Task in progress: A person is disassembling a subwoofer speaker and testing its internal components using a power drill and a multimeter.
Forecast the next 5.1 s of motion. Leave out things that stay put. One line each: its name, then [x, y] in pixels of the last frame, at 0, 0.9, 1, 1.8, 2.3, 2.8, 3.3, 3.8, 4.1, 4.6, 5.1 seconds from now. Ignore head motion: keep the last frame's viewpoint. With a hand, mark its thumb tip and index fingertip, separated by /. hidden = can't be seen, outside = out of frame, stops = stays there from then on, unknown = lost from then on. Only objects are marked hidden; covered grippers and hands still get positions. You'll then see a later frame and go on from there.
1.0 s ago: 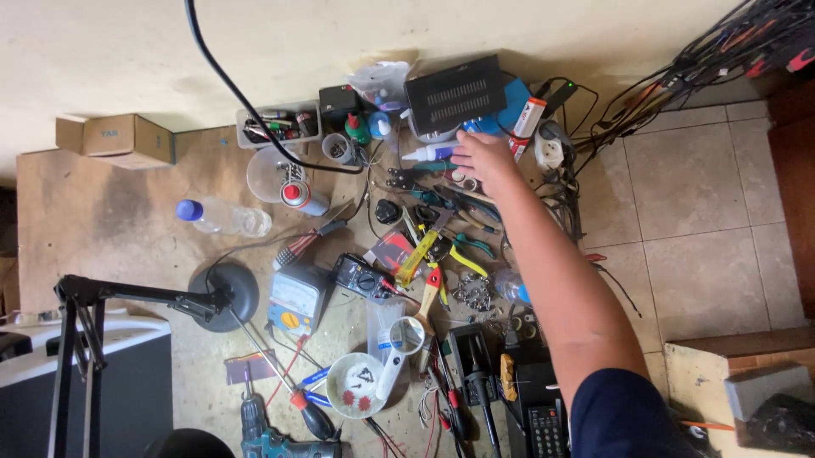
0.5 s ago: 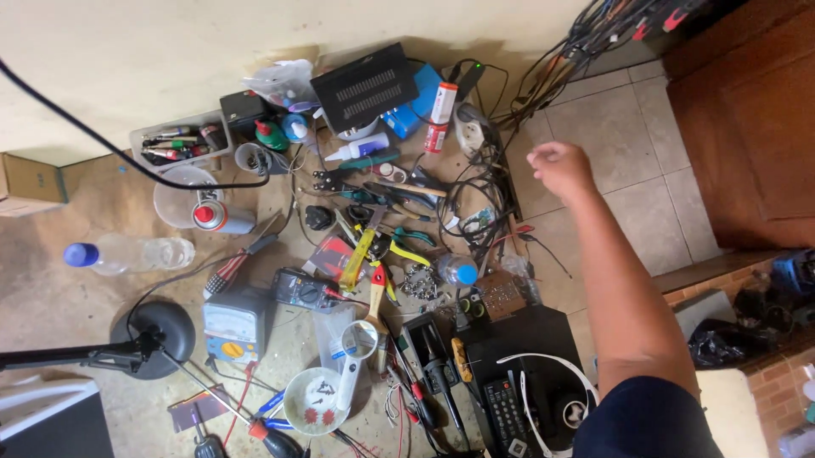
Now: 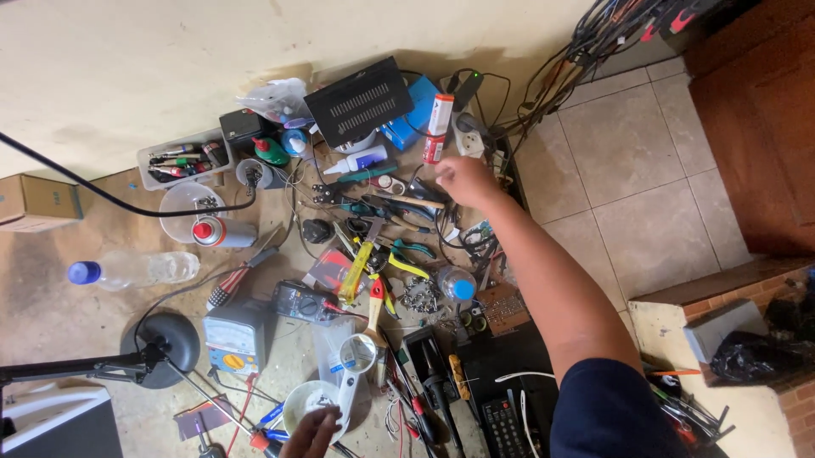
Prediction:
black drill battery pack: [317, 230] [319, 227] [318, 228] [313, 243] [336, 265] [372, 272] [378, 259] [380, 258] [384, 261] [423, 244] [463, 152]
thin black charger cable with barrel plug: [451, 224] [451, 224] [449, 178] [468, 202] [487, 201] [443, 203] [471, 217] [444, 219] [448, 222] [460, 209] [449, 200]
left hand: [334, 421]/[341, 415] [328, 240]/[309, 213] [329, 240]/[309, 213] [296, 245]/[280, 231] [316, 257]/[308, 234] [345, 246]/[376, 235] [406, 267]/[385, 237] [402, 268]/[383, 237] [400, 272]/[385, 240] [418, 257]/[401, 205] [401, 432]/[396, 410]
right hand: [441, 180]/[436, 172] [454, 180]/[455, 170] [455, 165]/[457, 160] [485, 216]/[492, 216] [508, 187]/[506, 180] [451, 216]/[449, 216] [407, 256]/[406, 249] [406, 256]/[406, 252] [406, 260]/[406, 257] [412, 261]/[416, 235] [458, 163]/[473, 146]

